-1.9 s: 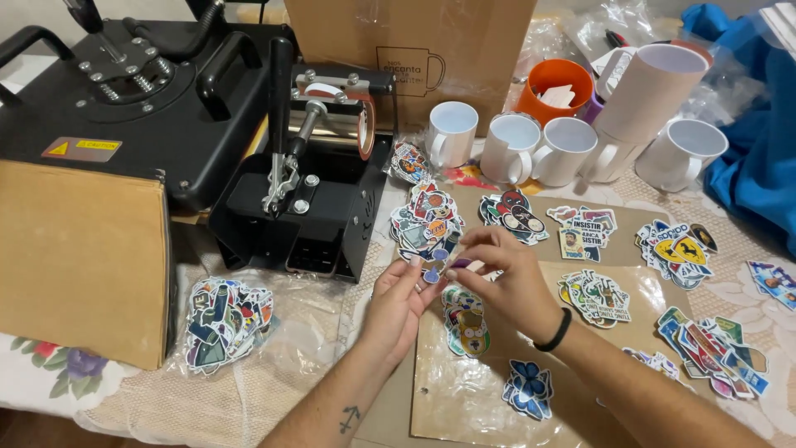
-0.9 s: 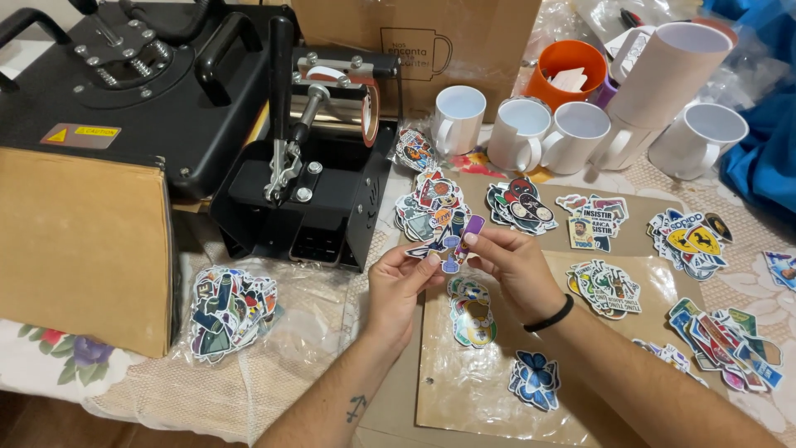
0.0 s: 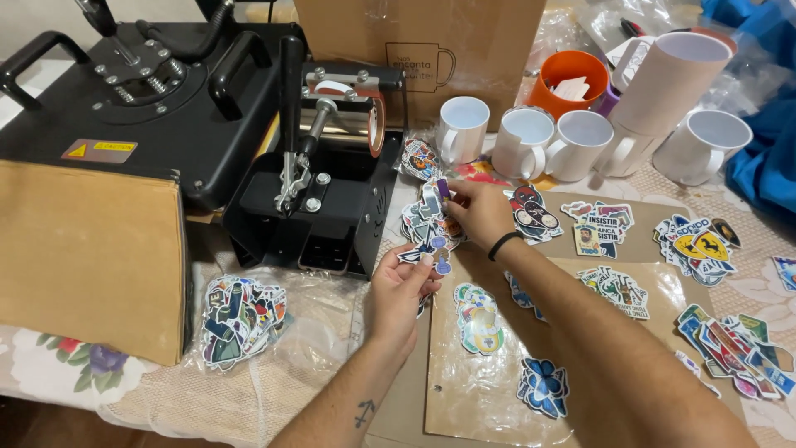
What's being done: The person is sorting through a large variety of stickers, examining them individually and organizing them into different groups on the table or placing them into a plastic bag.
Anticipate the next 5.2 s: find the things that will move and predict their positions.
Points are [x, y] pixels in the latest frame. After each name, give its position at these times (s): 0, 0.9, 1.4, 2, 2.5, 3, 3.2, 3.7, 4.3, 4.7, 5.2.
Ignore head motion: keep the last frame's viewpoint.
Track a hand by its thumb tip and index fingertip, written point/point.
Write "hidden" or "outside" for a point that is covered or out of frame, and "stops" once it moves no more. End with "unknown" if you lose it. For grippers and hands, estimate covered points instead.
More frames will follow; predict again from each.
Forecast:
sticker with purple circles: [440, 255] [468, 262] [483, 270] [443, 197] stops
navy sticker with white lettering: [415, 254] [442, 259] [439, 251] hidden hidden hidden hidden hidden hidden hidden hidden
left hand: [428, 259]/[416, 248] [423, 249]/[435, 258] [420, 249]/[431, 254] [423, 251]/[415, 237] outside/[627, 430] outside/[742, 379] outside [365, 335]/[356, 314] [319, 354]/[308, 335] [310, 364]/[316, 343] [291, 371]/[314, 300]
right hand: [449, 205]/[445, 186] [469, 275]/[470, 277] [478, 280]/[479, 270] [446, 201]/[447, 189] [512, 144]/[508, 133] [601, 147]/[590, 141] [600, 143]/[589, 137] [525, 201]/[512, 211] [344, 343]/[326, 338] [351, 368]/[328, 342] [330, 321]/[294, 314]

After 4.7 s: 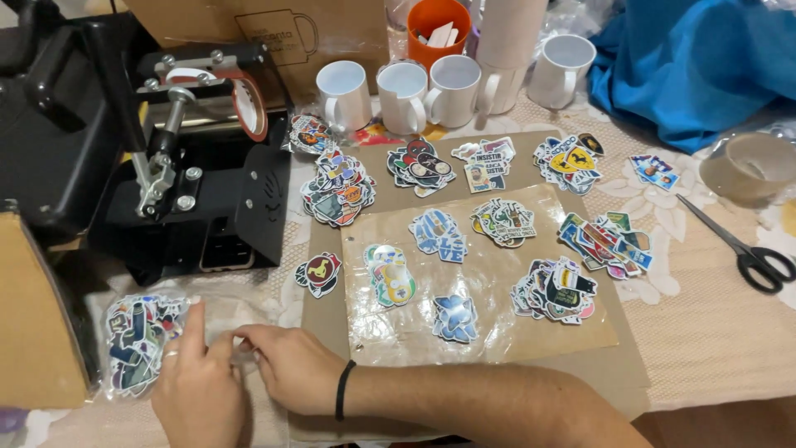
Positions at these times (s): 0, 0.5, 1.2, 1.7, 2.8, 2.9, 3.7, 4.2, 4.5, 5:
clear plastic bag of stickers: [146, 342] [140, 344] [203, 324] [220, 321] [240, 326] [256, 322] [472, 247] [458, 253] stops
left hand: [228, 363]/[229, 341] [197, 375]/[201, 299] [168, 354]/[122, 335] [196, 353]/[157, 313] [189, 327]/[219, 309] [204, 324]/[234, 304] [436, 236]/[438, 224] [434, 259]/[418, 234] [431, 261]/[427, 236] [443, 263]/[432, 240]
right hand: [261, 355]/[232, 337] [232, 316]/[186, 319] [233, 323]/[246, 276] [237, 325]/[243, 280] [242, 323]/[244, 290] [267, 320]/[263, 286] [487, 236]/[478, 229] [474, 245]/[465, 234] [474, 236]/[466, 222] [481, 231]/[465, 234]

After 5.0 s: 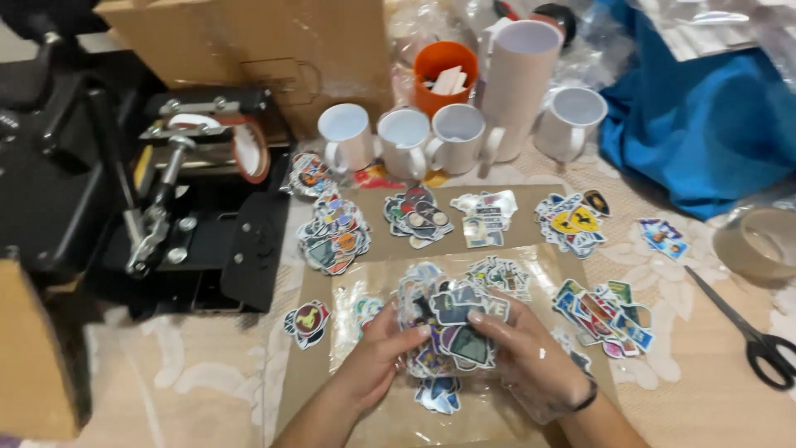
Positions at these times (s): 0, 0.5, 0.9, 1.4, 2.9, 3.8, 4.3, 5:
clear plastic bag of stickers: [442, 324] [377, 375] [182, 431] [165, 396] stops
bunch of assorted stickers: hidden [422, 356] [402, 372] [427, 338] [453, 323] [456, 326] [458, 322] [463, 315]
dark teal rectangular sticker: hidden [412, 351] [395, 365] [418, 333] [436, 304] [372, 257] [337, 231] [337, 231]
LOVE lettering sticker: [490, 307] [445, 341] [428, 356] [449, 328] [472, 314] [469, 315] [477, 272] hidden
left hand: [429, 332]/[423, 298] [342, 379]/[333, 331] [160, 435]/[144, 407] [250, 383]/[224, 367] [416, 297]/[418, 287] [391, 249]/[387, 231] [468, 273]/[466, 266] [490, 262]/[486, 264]
right hand: [466, 314]/[452, 309] [411, 363]/[430, 315] [396, 379]/[386, 352] [423, 346]/[414, 319] [450, 322]/[446, 311] [450, 324]/[445, 315] [450, 321]/[445, 308] [456, 315]/[452, 304]

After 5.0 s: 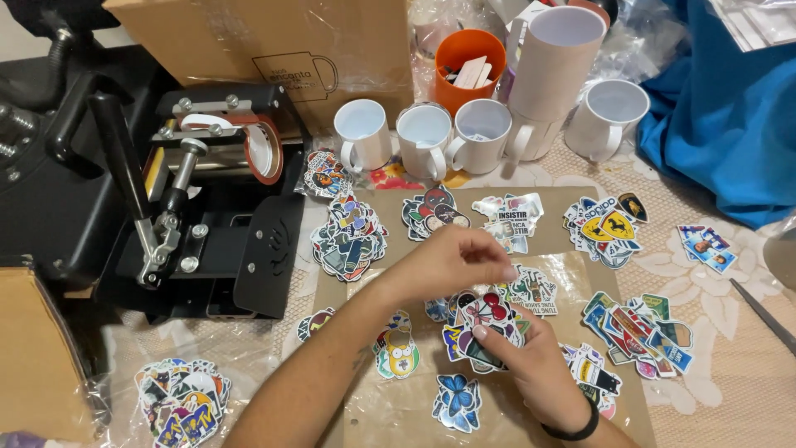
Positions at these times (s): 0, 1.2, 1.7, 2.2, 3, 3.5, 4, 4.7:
bunch of assorted stickers: [484, 327] [620, 277] [550, 291] [667, 268] [794, 281] [524, 310] [502, 312] [494, 316]
red cherries sticker: [495, 306] [508, 241] [516, 216] [521, 216] [642, 332] [632, 333] stops
pink reverse card sticker: hidden [503, 255] [511, 232] [513, 227] stops
green handheld console sticker: hidden hidden hidden hidden hidden hidden [487, 314] [471, 304]
left hand: [515, 275]/[510, 275] [501, 246]/[493, 233] [514, 218]/[511, 213] [516, 214]/[517, 208] [628, 331]/[639, 321] [498, 298]/[492, 262] [482, 308]/[476, 283] [462, 305]/[462, 276]
right hand: [476, 327]/[473, 314] [613, 266]/[610, 250] [548, 287]/[544, 274] [662, 261]/[625, 215] outside/[787, 257] [518, 306]/[507, 295] [506, 305]/[496, 308] [492, 318]/[492, 316]

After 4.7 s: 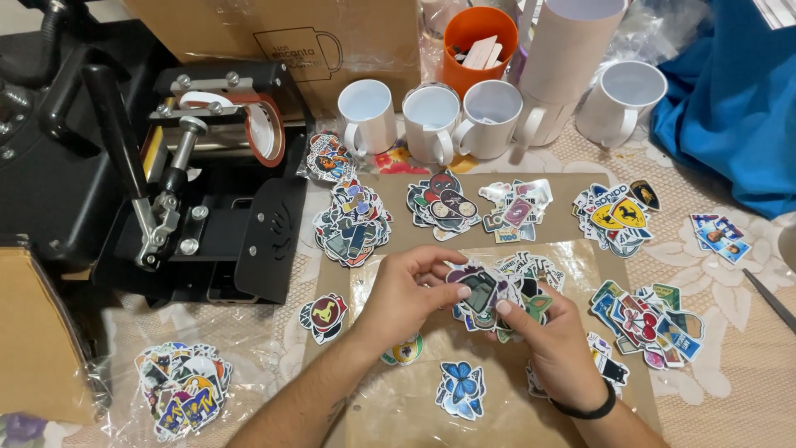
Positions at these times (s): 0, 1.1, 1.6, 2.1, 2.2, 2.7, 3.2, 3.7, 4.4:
bunch of assorted stickers: [500, 302] [504, 313] [518, 305] [502, 298] [502, 297] [509, 300] [511, 301] [503, 305] [500, 305]
green handheld console sticker: [478, 290] [482, 305] [496, 287] [384, 204] [361, 220] [354, 213] [354, 213] [354, 213] hidden
dark purple character sticker: hidden hidden hidden [487, 281] [487, 281] [484, 278] [486, 277] [464, 265] [343, 218]
left hand: [468, 291]/[467, 262] [470, 306]/[486, 288] [496, 315]/[487, 290] [376, 224]/[382, 212] [342, 218]/[350, 203] [501, 326]/[484, 296] [484, 312]/[488, 291] [449, 285]/[457, 259] [417, 253]/[421, 243]
right hand: [498, 305]/[497, 303] [500, 310]/[493, 323] [508, 303]/[501, 313] [506, 298]/[497, 314] [506, 298]/[496, 309] [505, 301]/[513, 322] [504, 305]/[493, 318] [505, 301]/[491, 299] [498, 302]/[482, 315]

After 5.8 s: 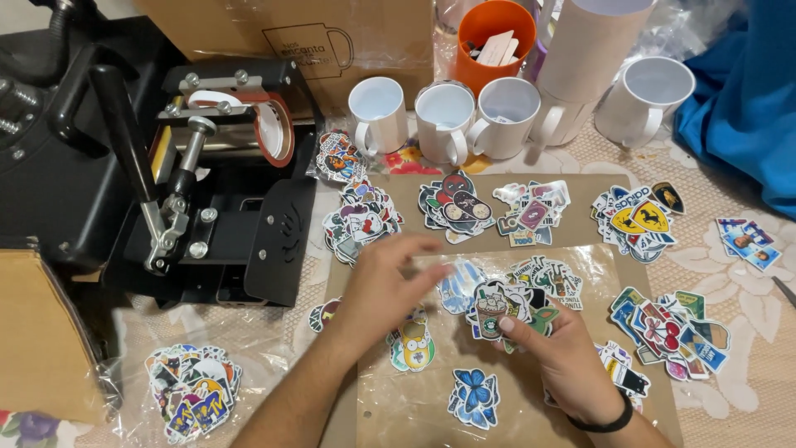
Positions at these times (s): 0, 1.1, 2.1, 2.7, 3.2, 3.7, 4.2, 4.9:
bunch of assorted stickers: [510, 314] [651, 264] [567, 286] [561, 292] [556, 302] [544, 309] [539, 298] [527, 309]
Starbucks cup sticker: [490, 314] [530, 344] hidden hidden hidden hidden hidden hidden
olive green creature sticker: hidden [635, 255] [535, 280] [527, 287] [522, 305] [500, 339] [375, 233] [370, 231]
Hello Kitty sticker: hidden hidden [551, 265] [544, 275] [538, 282] [520, 313] [518, 292] [455, 272]
left hand: [451, 268]/[447, 245] [509, 333]/[509, 315] [512, 285]/[509, 264] [507, 286]/[505, 274] [496, 315]/[499, 295] [483, 330]/[488, 317] [363, 227]/[364, 216] [446, 276]/[447, 255]
right hand: [503, 321]/[499, 311] [659, 251]/[662, 274] [568, 273]/[555, 280] [554, 285]/[547, 287] [544, 290]/[541, 303] [536, 308]/[532, 318] [544, 292]/[538, 299] [524, 305]/[518, 310]

